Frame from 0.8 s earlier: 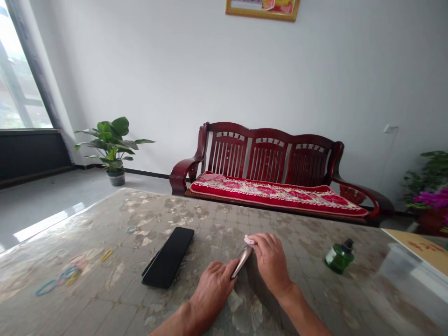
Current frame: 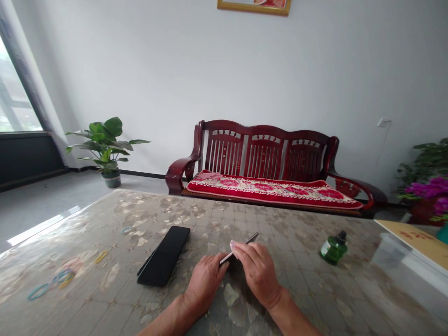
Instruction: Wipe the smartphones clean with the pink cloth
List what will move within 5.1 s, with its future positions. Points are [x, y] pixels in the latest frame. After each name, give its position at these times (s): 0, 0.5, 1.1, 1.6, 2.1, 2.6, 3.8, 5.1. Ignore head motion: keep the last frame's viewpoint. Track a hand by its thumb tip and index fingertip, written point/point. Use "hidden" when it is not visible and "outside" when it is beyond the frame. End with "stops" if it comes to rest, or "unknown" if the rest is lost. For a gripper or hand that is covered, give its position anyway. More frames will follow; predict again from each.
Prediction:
smartphone with silver-pink back: [237, 253] [237, 252] [237, 253] [237, 254] [237, 253] [237, 253] [242, 250] [240, 244]
small pink cloth: [234, 246] [242, 241] [242, 240] [239, 243] [244, 240] [249, 240] [263, 235] [252, 253]
left hand: [226, 263]/[230, 260] [224, 261]/[228, 259] [226, 260]/[228, 262] [226, 260]/[228, 261] [225, 260]/[228, 259] [225, 260]/[229, 259] [236, 254]/[234, 254] [232, 246]/[231, 251]
right hand: [241, 256]/[231, 245] [247, 248]/[238, 240] [247, 249]/[238, 241] [244, 251]/[236, 242] [249, 248]/[240, 240] [255, 245]/[246, 238] [266, 237]/[262, 234] [254, 249]/[251, 248]

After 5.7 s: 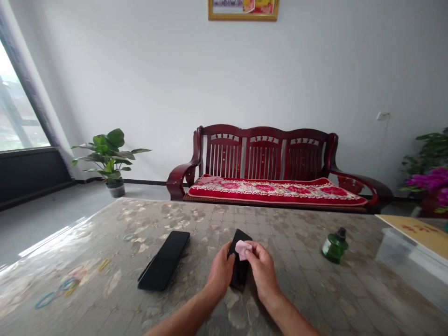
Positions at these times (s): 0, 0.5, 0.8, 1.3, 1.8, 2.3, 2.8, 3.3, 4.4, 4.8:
smartphone with silver-pink back: [239, 259] [244, 264] stops
small pink cloth: [243, 249] [247, 249] [250, 247] [251, 247] [255, 245] [253, 239] [250, 253] [248, 249] [242, 251] [240, 248]
left hand: [230, 256]/[231, 243] [240, 296]/[240, 258] [235, 298]/[241, 268] [236, 297]/[241, 267] [239, 299]/[242, 269] [239, 299]/[244, 269] [238, 300]/[246, 273] stops
right hand: [246, 249]/[243, 244] [249, 250]/[247, 245] [253, 247]/[252, 242] [253, 247]/[252, 242] [256, 246]/[256, 241] [255, 239]/[254, 236] [255, 256]/[248, 258] [252, 251]/[247, 255] [245, 250]/[242, 256] [244, 249]/[240, 254]

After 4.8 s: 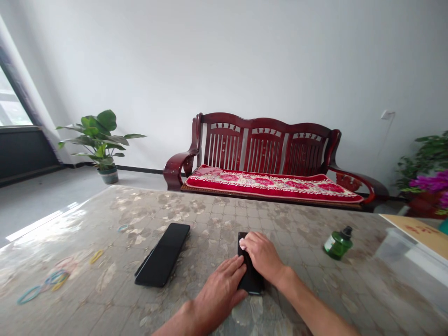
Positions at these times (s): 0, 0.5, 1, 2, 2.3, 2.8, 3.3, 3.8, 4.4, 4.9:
small pink cloth: [242, 243] [240, 237] [242, 239] [251, 236] [250, 244] [248, 248] [246, 249] [243, 249] [250, 245] [264, 237]
left hand: [241, 293]/[250, 270] [243, 294]/[251, 270] [243, 294]/[251, 270] [241, 296]/[249, 270] [241, 294]/[249, 269] [241, 295]/[250, 270] [242, 293]/[251, 270] [243, 293]/[250, 273] [243, 292]/[250, 273] [233, 275]/[250, 267]
right hand: [246, 243]/[242, 249] [243, 238]/[239, 243] [246, 239]/[242, 245] [255, 238]/[248, 241] [255, 244]/[249, 249] [254, 248]/[247, 254] [250, 248]/[245, 255] [248, 249]/[243, 255] [254, 246]/[247, 247] [267, 235]/[263, 233]

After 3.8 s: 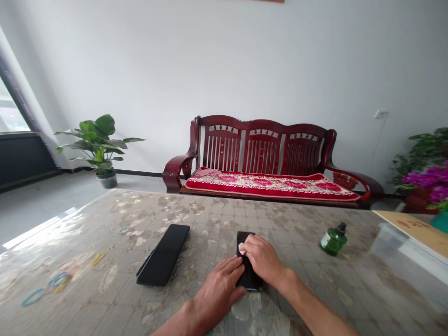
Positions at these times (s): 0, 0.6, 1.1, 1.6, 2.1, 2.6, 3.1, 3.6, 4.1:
smartphone with silver-pink back: [249, 259] [249, 260] [248, 260] [248, 260] [241, 260] [239, 258] [253, 280] [251, 273] [251, 272]
small pink cloth: [242, 247] [248, 244] [262, 235] [267, 233] [267, 233] [267, 233] [257, 236] [256, 233] [246, 249]
left hand: [242, 289]/[249, 270] [242, 289]/[248, 270] [232, 272]/[249, 265] [243, 254]/[262, 249] [226, 264]/[241, 242] [237, 278]/[229, 249] [245, 327]/[254, 284] [244, 309]/[250, 283] [242, 305]/[249, 291]
right hand: [246, 247]/[241, 254] [252, 244]/[245, 245] [265, 233]/[261, 231] [268, 231]/[265, 228] [269, 231]/[265, 228] [269, 231]/[265, 228] [258, 233]/[255, 231] [259, 232]/[255, 229] [252, 252]/[244, 255]

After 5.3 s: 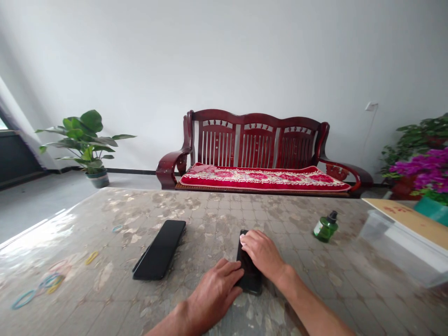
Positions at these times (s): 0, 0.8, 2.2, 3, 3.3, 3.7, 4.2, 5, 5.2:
smartphone with silver-pink back: [249, 260] [250, 258] [249, 256] [249, 256] [250, 256] [250, 257] [248, 256] [245, 250] [245, 250]
small pink cloth: [243, 240] [242, 242] [250, 254] [249, 232] [240, 235] [240, 241] [243, 247] [249, 228] [248, 228]
left hand: [238, 289]/[246, 281] [242, 288]/[247, 281] [242, 285]/[248, 274] [243, 286]/[248, 273] [243, 287]/[247, 277] [243, 286]/[246, 279] [243, 286]/[248, 278] [234, 271]/[239, 258] [239, 277]/[238, 250]
right hand: [246, 244]/[241, 246] [244, 245]/[242, 250] [252, 256]/[249, 262] [251, 234]/[248, 241] [244, 235]/[241, 242] [245, 240]/[241, 247] [247, 247]/[244, 254] [248, 227]/[245, 229] [248, 225]/[245, 226]

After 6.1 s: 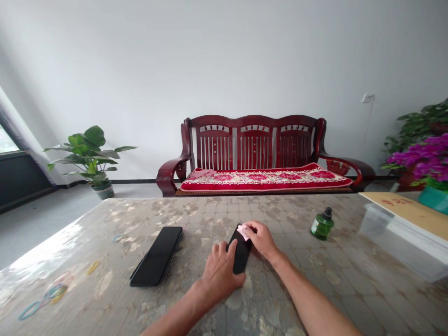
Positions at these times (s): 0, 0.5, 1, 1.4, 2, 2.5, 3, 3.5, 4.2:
smartphone with silver-pink back: [239, 249] [234, 242] [235, 242] [235, 242] [235, 242] [234, 243] [234, 241] [235, 240] [230, 242]
small pink cloth: [244, 231] [250, 225] [251, 219] [233, 234] [234, 232] [240, 229] [250, 222] [256, 220] [251, 221]
left hand: [239, 276]/[236, 242] [225, 250]/[227, 238] [227, 246]/[228, 244] [227, 245]/[229, 243] [227, 244]/[229, 242] [227, 243]/[227, 242] [225, 243]/[226, 240] [226, 242]/[227, 241] [242, 232]/[242, 234]
right hand: [243, 228]/[241, 229] [253, 222]/[250, 222] [254, 222]/[248, 219] [235, 237]/[229, 234] [239, 236]/[230, 233] [244, 232]/[236, 230] [254, 223]/[247, 221] [257, 220]/[255, 222] [254, 223]/[251, 221]

